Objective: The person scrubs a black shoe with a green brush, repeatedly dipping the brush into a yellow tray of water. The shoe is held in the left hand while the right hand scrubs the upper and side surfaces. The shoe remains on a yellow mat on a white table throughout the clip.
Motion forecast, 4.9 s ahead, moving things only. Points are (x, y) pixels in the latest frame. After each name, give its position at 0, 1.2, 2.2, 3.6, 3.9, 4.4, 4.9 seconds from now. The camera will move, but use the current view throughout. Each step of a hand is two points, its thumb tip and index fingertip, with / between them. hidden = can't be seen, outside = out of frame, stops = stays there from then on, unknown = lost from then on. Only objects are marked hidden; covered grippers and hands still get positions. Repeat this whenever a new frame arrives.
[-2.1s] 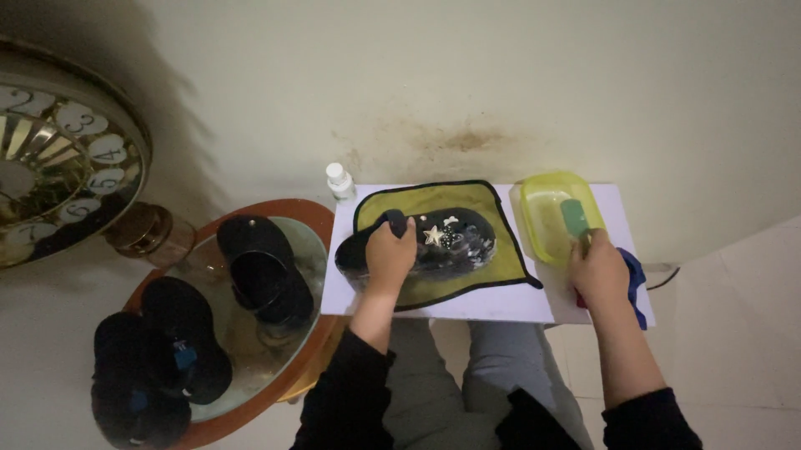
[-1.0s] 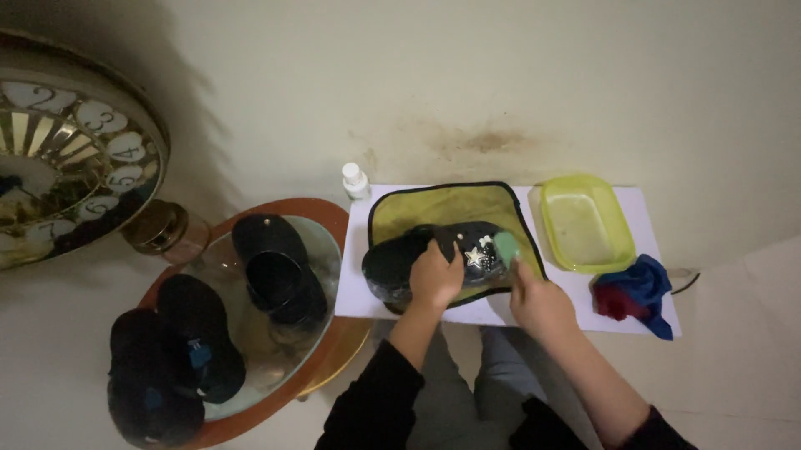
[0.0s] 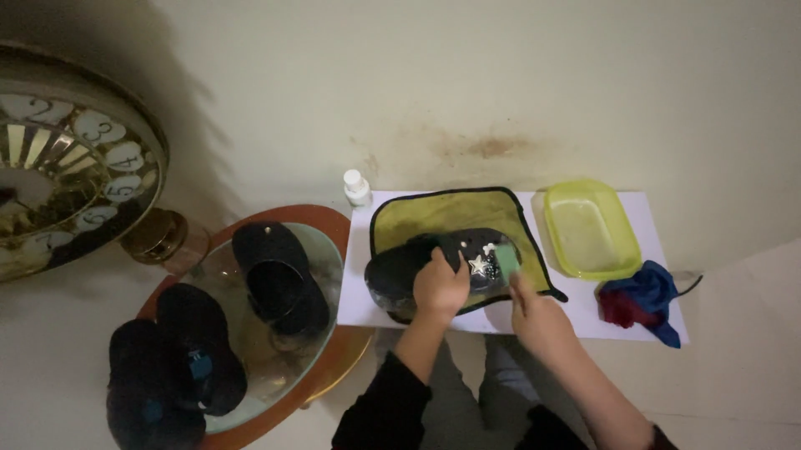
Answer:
black clog with white charms: (441, 262) (443, 264) (437, 265) (461, 231) (455, 231) (457, 241) (467, 251)
green scrub brush: (508, 264) (522, 274) (513, 275) (479, 254) (522, 228) (498, 203) (500, 233)
left hand: (462, 254)/(442, 255) (459, 257)/(439, 256) (462, 255)/(437, 251) (421, 225)/(420, 227) (411, 220)/(407, 219) (420, 221)/(413, 222) (430, 226)/(424, 227)
right hand: (513, 297)/(511, 282) (525, 293)/(525, 290) (514, 301)/(515, 296) (495, 294)/(493, 284) (534, 266)/(532, 261) (522, 236)/(516, 234) (532, 269)/(520, 262)

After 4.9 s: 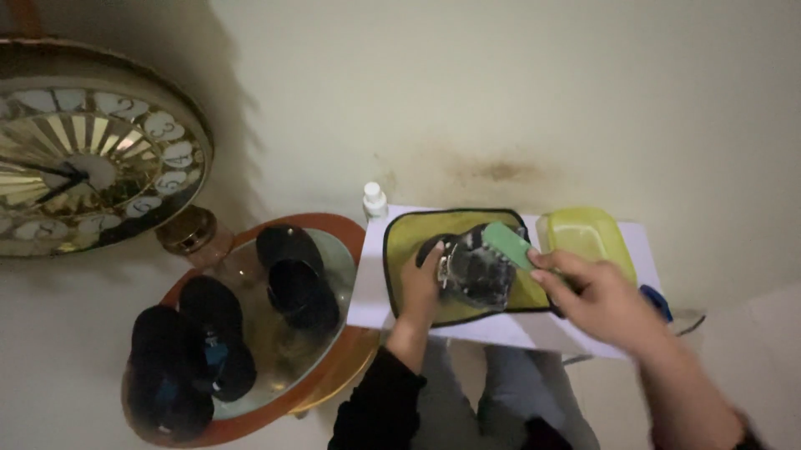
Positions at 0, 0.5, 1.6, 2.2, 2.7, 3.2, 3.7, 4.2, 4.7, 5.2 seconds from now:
black clog with white charms: (477, 265) (494, 268) (466, 268) (462, 257) (471, 272) (468, 278) (471, 272) stops
green scrub brush: (509, 246) (559, 228) (598, 227) (549, 242) (499, 263) (520, 241) (471, 265) (524, 238) (462, 271) (510, 237)
left hand: (444, 240)/(438, 241) (450, 240)/(451, 264) (478, 267)/(454, 265) (474, 266)/(460, 258) (469, 263)/(468, 283) (474, 277)/(473, 296) (452, 284)/(449, 297) (461, 270)/(453, 282) (442, 281)/(438, 290) (443, 282)/(438, 293)
right hand: (538, 281)/(527, 274) (584, 257)/(577, 250) (604, 242)/(614, 239) (555, 262)/(555, 254) (499, 295)/(500, 275) (516, 276)/(521, 260) (484, 303)/(479, 281) (522, 267)/(524, 255) (479, 312)/(470, 291) (517, 276)/(519, 266)

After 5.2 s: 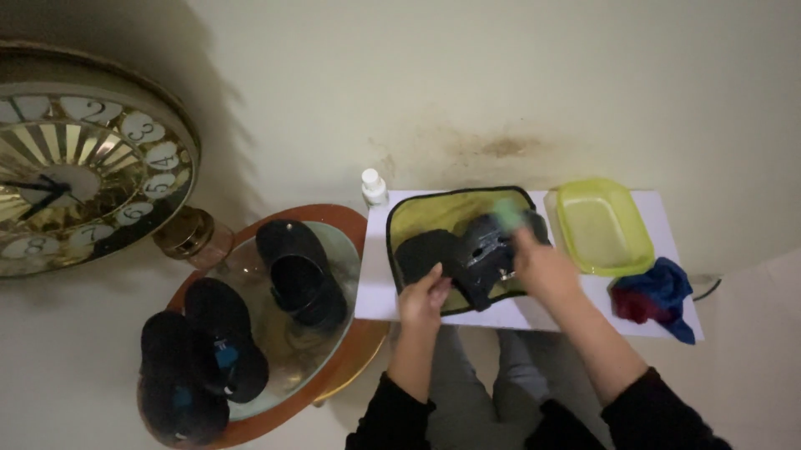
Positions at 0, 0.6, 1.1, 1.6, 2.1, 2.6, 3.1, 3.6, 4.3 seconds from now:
green scrub brush: (508, 216) (481, 218) (486, 226) (548, 226) (532, 234) (541, 221) (468, 248) (491, 228) (484, 235)
right hand: (517, 257)/(519, 246) (492, 248)/(494, 240) (489, 263)/(494, 250) (548, 245)/(550, 241) (528, 261)/(530, 257) (536, 243)/(541, 239) (475, 284)/(476, 265) (501, 270)/(502, 253) (498, 264)/(499, 255)

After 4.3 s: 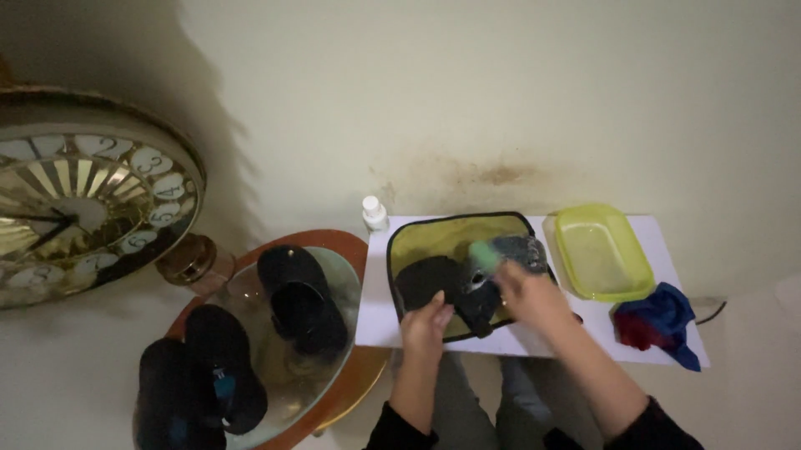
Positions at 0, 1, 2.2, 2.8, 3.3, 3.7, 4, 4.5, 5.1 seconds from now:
black clog with white charms: (468, 279) (465, 279) (466, 284) (467, 288) (463, 290) stops
green scrub brush: (486, 257) (482, 262) (501, 260) (465, 270) (535, 252) (538, 258) (515, 279) (511, 260) (469, 279)
right hand: (500, 287)/(501, 278) (497, 295)/(498, 285) (522, 281)/(521, 273) (471, 303)/(470, 291) (531, 286)/(529, 270) (543, 278)/(543, 275) (521, 309)/(525, 299) (505, 290)/(511, 287) (482, 313)/(484, 304)

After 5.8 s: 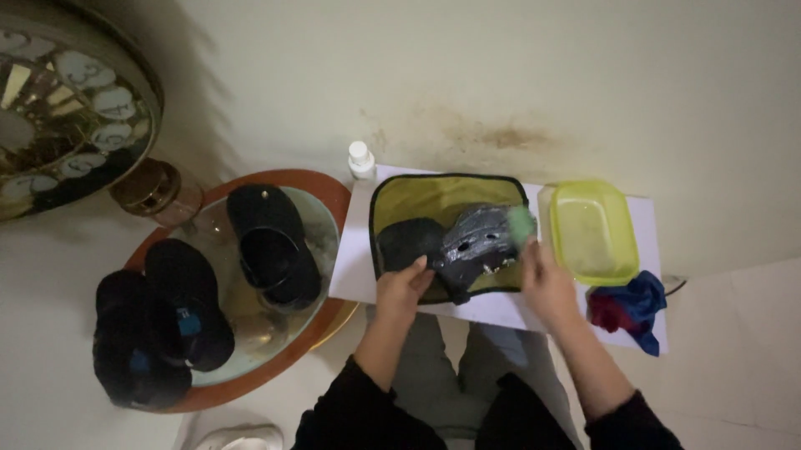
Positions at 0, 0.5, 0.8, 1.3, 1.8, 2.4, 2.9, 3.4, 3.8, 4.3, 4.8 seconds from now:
green scrub brush: (521, 226) (544, 228) (546, 227) (452, 239) (477, 210) (486, 234) (548, 224) (525, 237) (461, 265) (529, 225) (531, 232)
right hand: (519, 253)/(523, 251) (544, 249)/(544, 248) (544, 251)/(544, 248) (456, 284)/(457, 265) (488, 239)/(493, 235) (486, 272)/(490, 257) (545, 246)/(549, 246) (514, 268)/(522, 257) (470, 302)/(468, 282) (530, 264)/(532, 255) (526, 259)/(521, 258)

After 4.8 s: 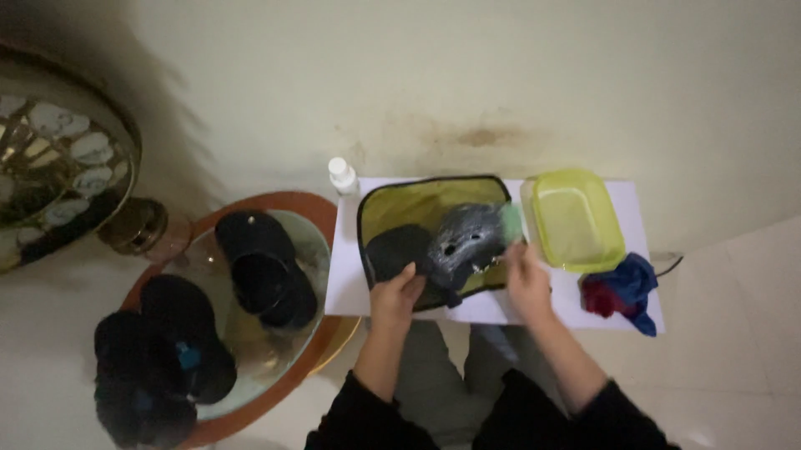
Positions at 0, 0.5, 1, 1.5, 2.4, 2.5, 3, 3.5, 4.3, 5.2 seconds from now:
black clog with white charms: (442, 249) (444, 247) (447, 246) (446, 244) (445, 252) (448, 249) (444, 251) (443, 250) (440, 249) (398, 240)
green scrub brush: (511, 225) (533, 221) (476, 212) (453, 222) (497, 201) (444, 250) (489, 230) (526, 214) (513, 208) (567, 224)
left hand: (416, 269)/(416, 265) (417, 267)/(415, 263) (422, 266)/(418, 263) (422, 263)/(419, 265) (422, 268)/(417, 275) (420, 266)/(418, 273) (418, 268)/(417, 275) (414, 267)/(412, 273) (415, 267)/(412, 269) (398, 191)/(381, 202)
right hand: (508, 251)/(504, 251) (536, 239)/(537, 240) (472, 253)/(476, 247) (463, 258)/(463, 243) (496, 246)/(501, 225) (455, 290)/(451, 272) (495, 263)/(499, 254) (525, 233)/(527, 227) (519, 228)/(520, 224) (574, 244)/(588, 237)

